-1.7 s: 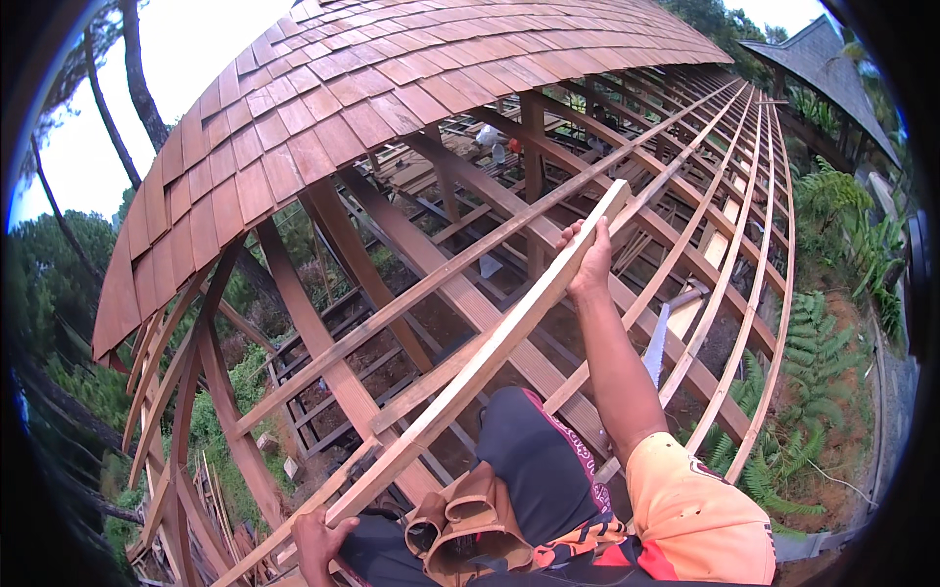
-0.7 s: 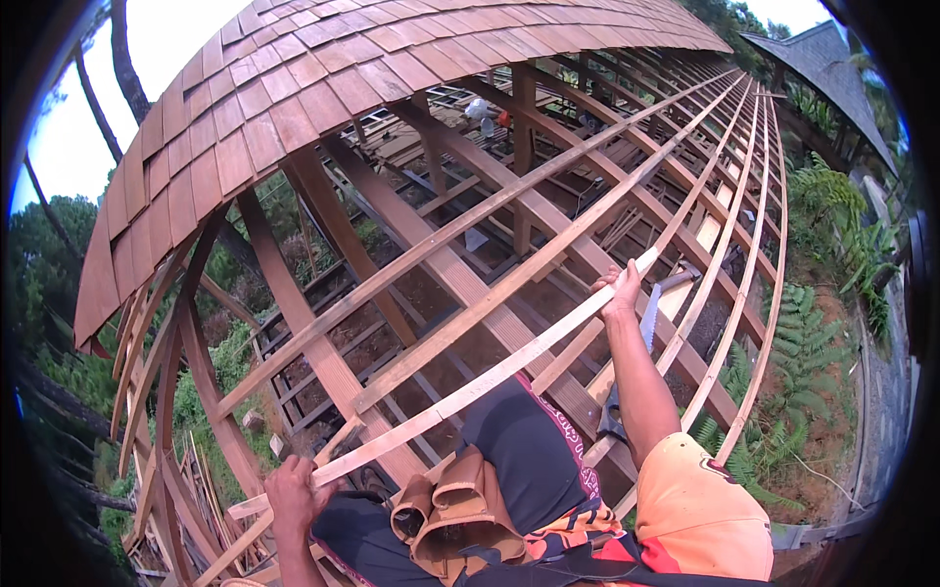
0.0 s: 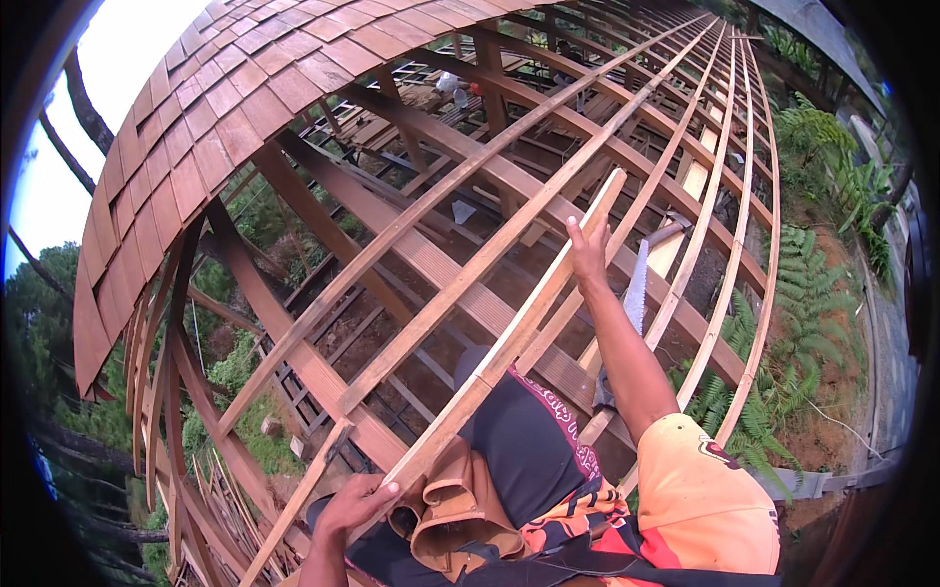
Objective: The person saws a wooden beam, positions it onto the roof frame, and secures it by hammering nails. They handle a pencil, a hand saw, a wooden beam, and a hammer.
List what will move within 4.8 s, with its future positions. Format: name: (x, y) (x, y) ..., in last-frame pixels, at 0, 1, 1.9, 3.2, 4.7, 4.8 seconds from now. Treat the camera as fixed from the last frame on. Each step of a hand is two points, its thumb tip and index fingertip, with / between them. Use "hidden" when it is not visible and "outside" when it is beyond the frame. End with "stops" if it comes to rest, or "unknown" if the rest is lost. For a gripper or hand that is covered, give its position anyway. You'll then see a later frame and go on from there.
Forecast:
short wooden batten piece: (419, 458) (424, 373) (372, 373) (293, 513) (287, 520) (295, 516)
short wooden batten piece: (555, 276) (574, 243) (557, 258) stops
left hand: (399, 489)/(394, 504) (406, 379)/(398, 410) (355, 402)/(355, 428) (261, 527)/(271, 500) (267, 525)/(271, 514) (271, 518)/(277, 508)
right hand: (571, 219)/(604, 217) (462, 282)/(478, 232) (455, 293)/(469, 253) (399, 428)/(397, 411) (657, 261)/(659, 255) (662, 249)/(666, 244)

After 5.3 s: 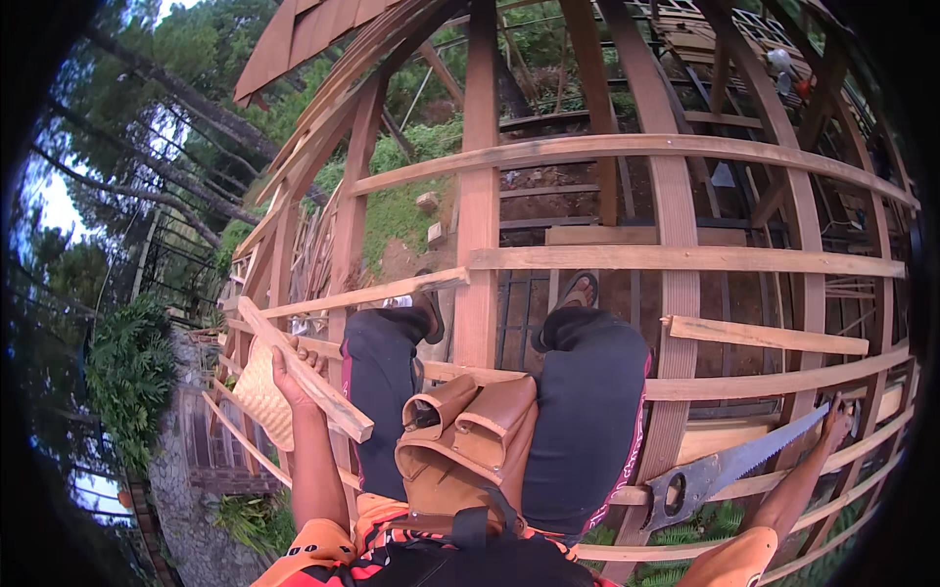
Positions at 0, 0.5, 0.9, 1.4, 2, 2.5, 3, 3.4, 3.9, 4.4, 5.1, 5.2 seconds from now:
short wooden batten piece: (301, 370) (319, 446) (332, 464) (338, 451) (324, 428) (337, 410) (331, 415) (335, 415) (330, 409) (330, 406) (308, 396) (308, 400)
hatchet hammer with wooden handle: hidden hidden hidden (838, 375) (637, 298) (644, 301) (642, 301) (644, 301) (644, 303) (635, 299) stops
left hand: (272, 347)/(293, 338) (296, 428)/(317, 425) (315, 450)/(335, 448) (332, 438)/(352, 440) (311, 413)/(327, 412) (337, 400)/(335, 411) (329, 407)/(317, 408) (333, 408)/(325, 404) (339, 403)/(325, 392) (337, 404)/(327, 392) (317, 392)/(306, 387) (315, 391)/(304, 384)
right hand: (839, 394)/(846, 401) (849, 377)/(863, 375) (857, 385)/(880, 384) (785, 397)/(837, 381) (593, 372)/(632, 317) (606, 374)/(633, 314) (605, 371)/(631, 312) (608, 369)/(634, 313) (609, 369)/(636, 312) (607, 371)/(628, 313) (601, 373)/(622, 314) (600, 373)/(623, 314)

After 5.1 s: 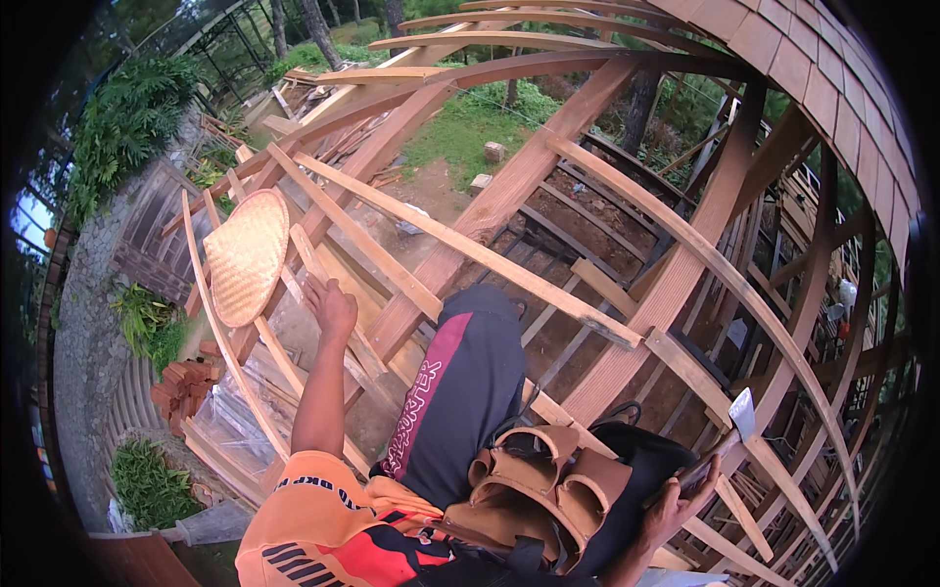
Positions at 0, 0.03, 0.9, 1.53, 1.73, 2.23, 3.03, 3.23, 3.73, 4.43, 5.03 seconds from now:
short wooden batten piece: (335, 298) (336, 306) (336, 306) (336, 306) (336, 306) (336, 306) (323, 312) (354, 248) (446, 193) (569, 228) (587, 226)
hatchet hammer with wooden handle: (720, 448) (720, 446) (716, 472) (717, 471) (718, 469) (716, 475) (705, 452) (712, 460) stops
left hand: (343, 296)/(332, 281) (344, 295)/(335, 280) (511, 496)/(525, 488) (523, 501)/(531, 492) (525, 515)/(518, 507) (324, 315)/(327, 326) (326, 303)/(331, 308) (355, 242)/(353, 255) (448, 190)/(441, 200) (595, 221)/(582, 233) (588, 263)/(594, 264)
right hand: (677, 483)/(719, 455) (675, 483)/(718, 454) (695, 477)/(715, 464) (698, 475)/(714, 462) (699, 473)/(714, 459) (699, 477)/(715, 466) (676, 460)/(708, 449) (687, 467)/(715, 458) stops

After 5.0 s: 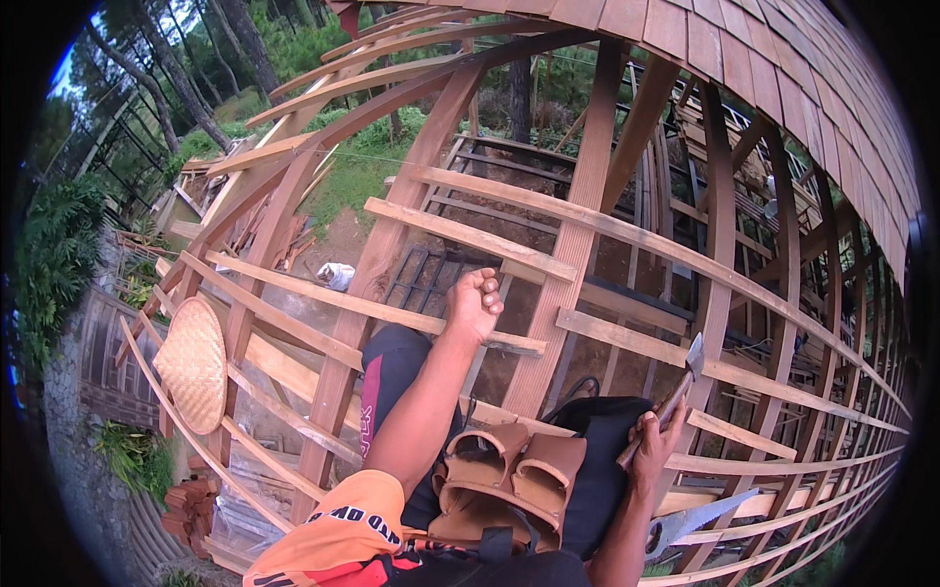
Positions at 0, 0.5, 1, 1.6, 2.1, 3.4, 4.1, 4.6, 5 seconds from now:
hatchet hammer with wooden handle: (674, 396) (671, 392) (652, 396) (594, 296) (601, 261) (610, 271) (741, 262) (740, 250) (749, 213)
left hand: (479, 269)/(485, 268) (559, 239)/(564, 243) (564, 262)/(563, 259) (569, 271)/(566, 269) (570, 270)/(565, 268) (520, 234)/(504, 253) stops
right hand: (646, 412)/(678, 389) (642, 412)/(673, 387) (643, 432)/(641, 396) (592, 323)/(603, 288) (593, 300)/(607, 268) (598, 303)/(612, 282) (644, 260)/(670, 229) (663, 240)/(684, 215) (685, 234)/(702, 209)

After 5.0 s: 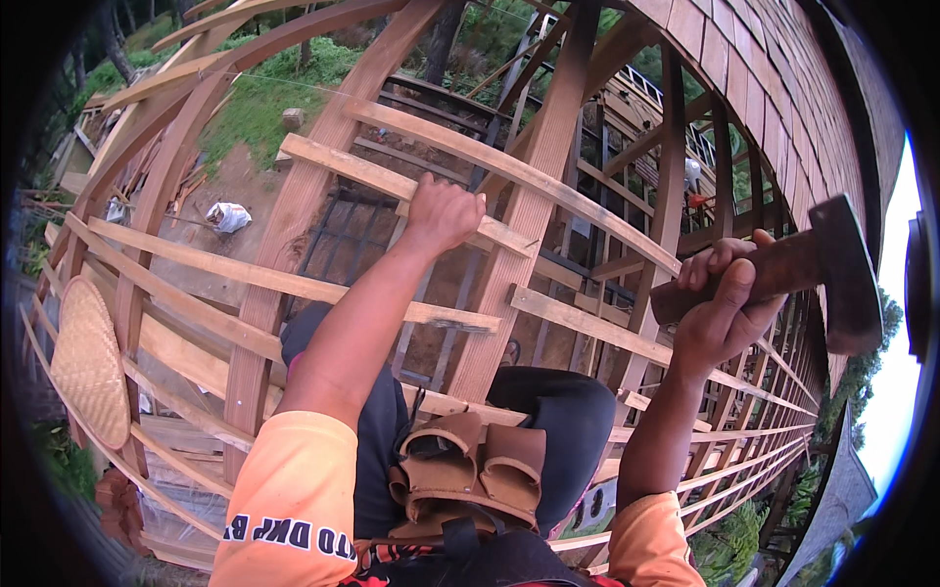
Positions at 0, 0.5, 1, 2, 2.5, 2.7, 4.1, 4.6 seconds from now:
short wooden batten piece: (408, 191) (410, 191) (410, 187) (259, 100) (256, 103) (251, 107) (257, 96) (265, 92)
hatchet hammer with wooden handle: (786, 271) (775, 273) (588, 271) (592, 283) (593, 285) (591, 282) (592, 280) (419, 78)
left hand: (481, 198)/(457, 216) (479, 198)/(455, 216) (475, 234)/(460, 207) (282, 120)/(283, 93) (280, 100)/(296, 113) (277, 103)/(293, 116) (292, 96)/(302, 113) (307, 91)/(315, 116)
right hand: (727, 269)/(734, 243) (720, 266)/(731, 246) (561, 286)/(564, 294) (563, 290)/(567, 289) (567, 292)/(570, 293) (564, 291)/(565, 292) (566, 289)/(568, 287) (419, 117)/(432, 81)

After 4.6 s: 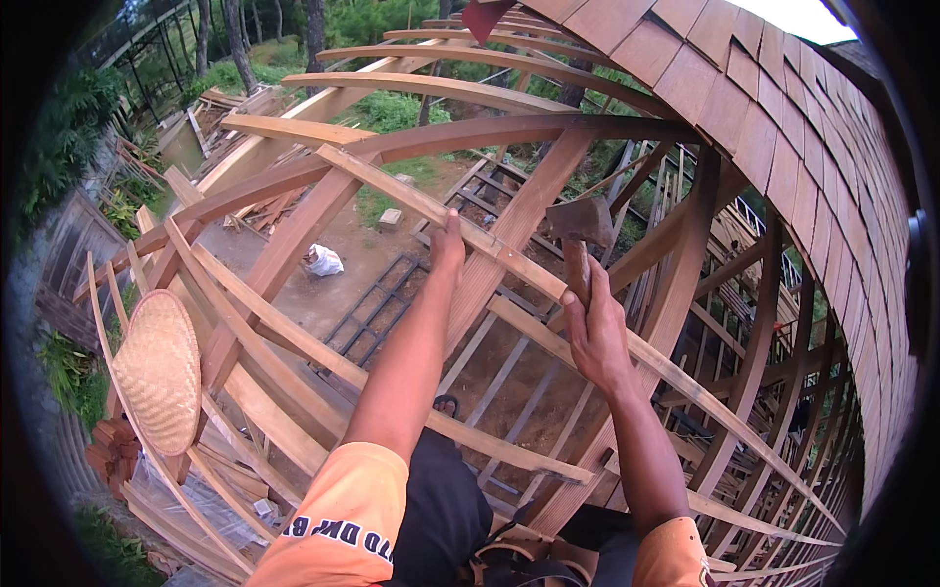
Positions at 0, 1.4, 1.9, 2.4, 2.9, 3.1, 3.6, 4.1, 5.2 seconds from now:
short wooden batten piece: (408, 197) (427, 205) (429, 291) (494, 501) (517, 474) (515, 470) (507, 469) (506, 466) (509, 455)
hatchet hammer with wooden handle: (579, 257) (579, 329) (642, 490) (653, 486) (687, 456) (689, 463) (699, 472) (714, 474) (712, 488)
left hand: (451, 208)/(451, 230) (468, 214)/(461, 230) (466, 303)/(476, 298) (542, 514)/(552, 500) (552, 492)/(529, 465) (555, 486)/(535, 459) (528, 477)/(526, 457) (528, 471)/(526, 455) (529, 465)/(523, 448)
right hand: (574, 298)/(589, 261) (560, 345)/(565, 336) (602, 507)/(619, 492) (617, 497)/(639, 478) (663, 473)/(673, 460) (673, 490)/(695, 466) (676, 508)/(703, 471) (685, 510)/(723, 476) (676, 525)/(717, 491)

